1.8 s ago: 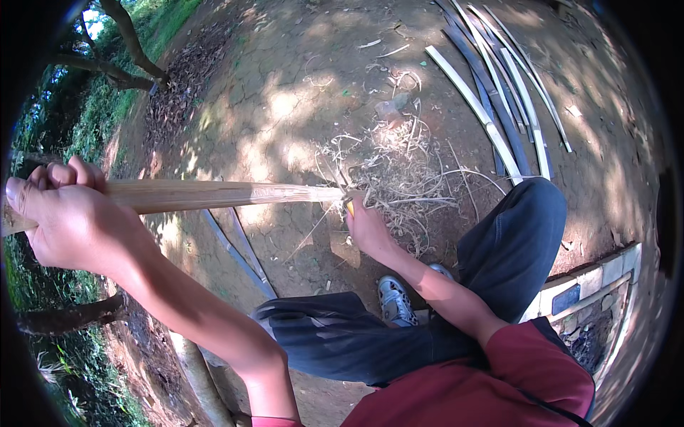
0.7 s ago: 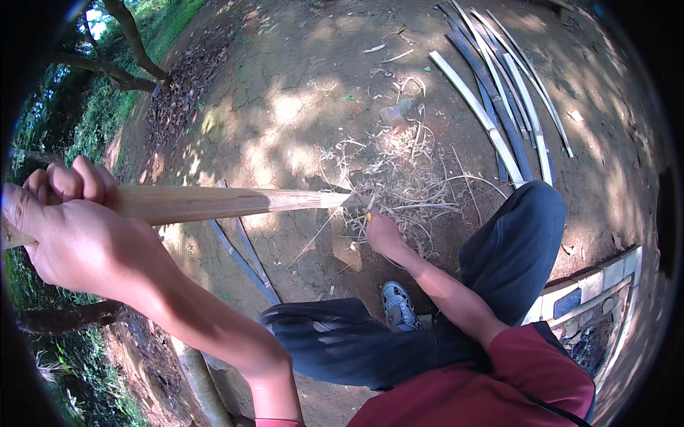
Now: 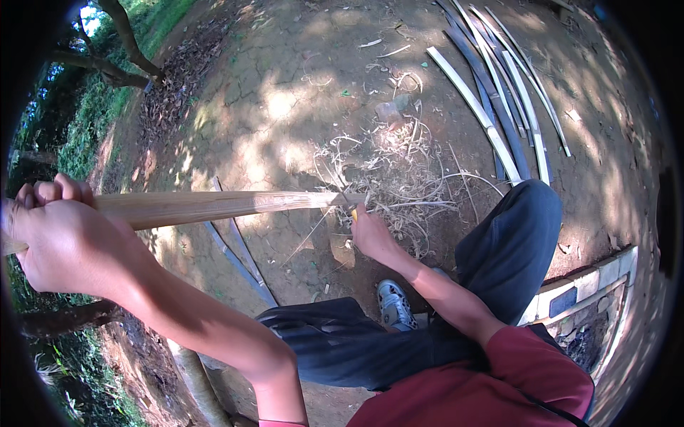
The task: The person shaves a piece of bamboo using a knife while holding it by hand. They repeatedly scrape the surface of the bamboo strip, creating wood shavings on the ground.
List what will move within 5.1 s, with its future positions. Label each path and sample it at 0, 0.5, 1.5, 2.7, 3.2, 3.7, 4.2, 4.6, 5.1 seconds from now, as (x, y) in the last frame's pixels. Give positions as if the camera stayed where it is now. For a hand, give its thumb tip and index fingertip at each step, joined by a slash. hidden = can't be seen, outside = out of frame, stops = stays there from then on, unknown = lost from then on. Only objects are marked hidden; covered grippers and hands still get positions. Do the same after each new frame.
long tapered bamboo strip: (176, 208) (186, 209) (181, 201) (162, 222) (199, 169) (218, 173) (135, 208) (132, 249) (138, 229)
knife with yellow handle: (351, 206) (345, 205) (356, 205) (363, 201) (357, 194) (359, 194) (354, 187) (371, 190) (380, 183)
left hand: (37, 199)/(39, 184) (35, 202)/(45, 190) (21, 194)/(43, 183) (29, 215)/(45, 200) (104, 129)/(127, 114) (129, 122)/(155, 143) (122, 193)/(143, 198) (121, 220)/(155, 236) (117, 214)/(138, 221)
right hand: (356, 225)/(363, 214) (357, 224)/(363, 216) (363, 220)/(369, 213) (370, 220)/(377, 216) (366, 217)/(369, 211) (368, 217)/(372, 212) (364, 209)/(367, 206) (385, 209)/(387, 209) (380, 210)/(384, 210)

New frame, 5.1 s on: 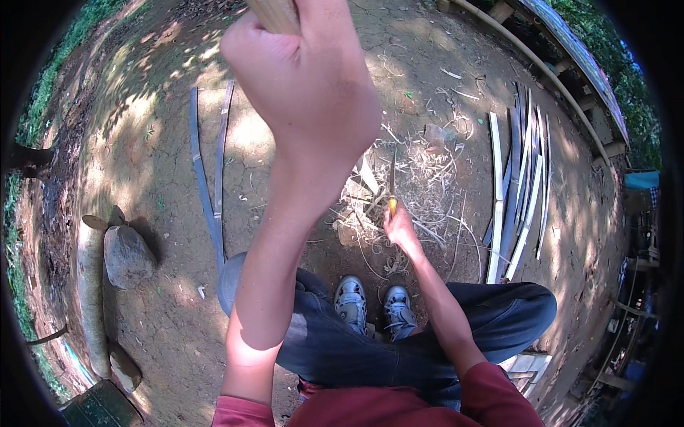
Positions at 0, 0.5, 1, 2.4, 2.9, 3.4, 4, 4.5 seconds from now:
long tapered bamboo strip: (278, 15) (292, 27) (276, 28) (232, 35) (206, 18) (328, 110) (358, 120) (408, 129)
knife with yellow handle: (392, 188) (389, 200) (388, 204) (396, 156) (377, 174) (359, 188) (375, 192) (390, 172)
left hand: outside/(311, 4) outside/(331, 9) outside/(329, 15) outside/(272, 53) outside/(281, 41) outside/(270, 52) outside/(285, 38) outside/(357, 59)
right hand: (379, 211)/(381, 213) (379, 223)/(382, 222) (382, 221)/(385, 221) (399, 188)/(400, 188) (383, 212)/(384, 205) (361, 230)/(370, 217) (374, 220)/(381, 210) (396, 212)/(401, 208)

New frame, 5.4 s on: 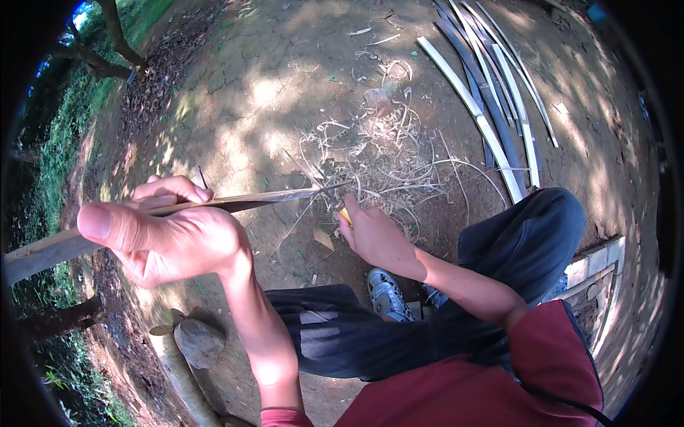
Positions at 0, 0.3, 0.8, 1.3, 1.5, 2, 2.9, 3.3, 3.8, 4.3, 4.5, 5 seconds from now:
long tapered bamboo strip: (219, 205) (213, 197) (217, 198) (214, 196) (215, 201) (206, 197) (196, 201) (199, 206) (193, 199) (204, 196) stops
knife with yellow handle: (329, 196) (326, 188) (339, 190) (333, 188) (328, 192) (359, 196) (332, 195) (332, 196) (332, 193) (345, 189) (333, 191) (336, 190)
left hand: (96, 227)/(142, 173) (87, 204)/(139, 169) (89, 209)/(131, 181) (77, 197)/(142, 197) (77, 201)/(142, 200) (82, 195)/(143, 191) (78, 214)/(127, 204) (86, 225)/(138, 213) (77, 222)/(135, 211) (79, 221)/(135, 207) (80, 217)/(138, 207) (74, 210)/(131, 206)
right hand: (346, 221)/(355, 215) (346, 217)/(354, 211) (349, 214)/(356, 208) (345, 211)/(352, 204) (342, 217)/(350, 210) (357, 211)/(365, 205) (343, 214)/(349, 208) (345, 216)/(353, 209) (343, 215)/(348, 208) (351, 211)/(357, 204) (346, 214)/(352, 207) (344, 211)/(350, 206)

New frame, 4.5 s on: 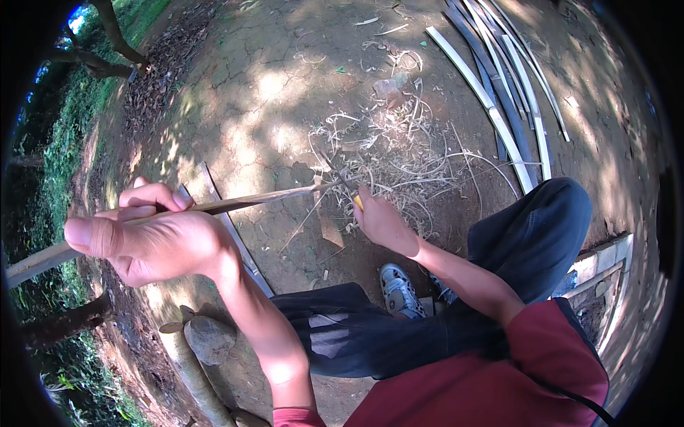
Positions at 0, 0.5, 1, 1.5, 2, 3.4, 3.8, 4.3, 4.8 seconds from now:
long tapered bamboo strip: (214, 207) (210, 202) (212, 211) (209, 210) (205, 215) (202, 210) (199, 207) (185, 203) (175, 204)
knife with yellow handle: (346, 186) (349, 185) (350, 190) (359, 186) (354, 191) (356, 188) (366, 179) (374, 168) (361, 179)
left hand: (76, 242)/(140, 223) (69, 234)/(133, 221) (74, 245)/(133, 226) (73, 243)/(136, 230) (70, 251)/(133, 231) (73, 215)/(98, 213) (91, 221)/(100, 197) (121, 207)/(101, 195) (125, 205)/(98, 196)
right hand: (360, 210)/(366, 202) (358, 207)/(364, 202) (363, 209)/(367, 204) (368, 204)/(373, 198) (361, 204)/(367, 198) (361, 206)/(368, 202) (367, 196)/(373, 198) (377, 188)/(383, 189) (369, 198)/(373, 202)

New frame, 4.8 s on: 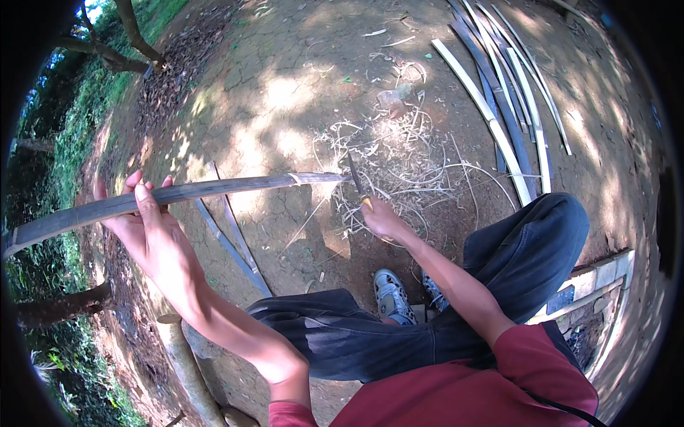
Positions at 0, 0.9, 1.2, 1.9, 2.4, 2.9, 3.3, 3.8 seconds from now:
long tapered bamboo strip: (182, 192) (182, 193) (189, 185) (201, 188) (206, 191) (214, 194) (214, 197) (210, 199)
knife with yellow handle: (358, 185) (361, 179) (349, 179) (304, 189) (307, 188) (305, 180) (317, 179) (298, 184)
left hand: (139, 187)/(115, 180) (139, 201)/(118, 188) (143, 185)/(134, 182) (152, 181)/(142, 186) (151, 179)/(147, 184) (170, 177)/(161, 187) (176, 181)/(168, 187) (181, 178)/(170, 182)
right hand: (364, 204)/(369, 208) (364, 197)/(368, 201) (355, 199)/(359, 193) (333, 223)/(333, 196) (340, 217)/(333, 200) (337, 215)/(333, 192) (350, 211)/(345, 192) (331, 220)/(332, 204)

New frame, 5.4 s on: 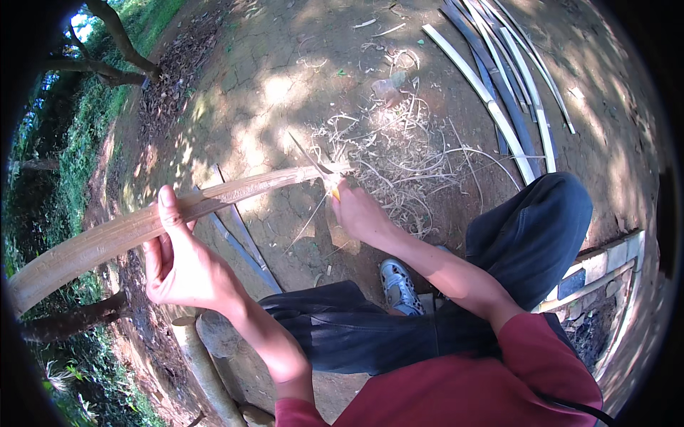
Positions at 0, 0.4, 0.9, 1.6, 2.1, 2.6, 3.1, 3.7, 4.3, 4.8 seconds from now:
knife with yellow handle: (323, 174) (330, 176) (313, 179) (335, 175) (325, 177) (352, 176) (338, 174) (346, 172) (290, 190) (305, 188)
left hand: (160, 196)/(155, 197) (160, 190)/(154, 192) (162, 191)/(155, 194) (158, 187)/(153, 190) (153, 192)/(150, 197) (154, 187)/(152, 194) (157, 183)/(154, 190) (155, 187)/(153, 192) (139, 191)/(142, 190) (143, 201)/(144, 196)
right hand: (335, 198)/(343, 188) (341, 198)/(350, 196) (329, 201)/(335, 193) (343, 192)/(351, 186) (336, 196)/(340, 184) (356, 188)/(360, 176) (347, 193)/(353, 186) (350, 188)/(357, 182) (309, 216)/(312, 201) (322, 208)/(327, 194)

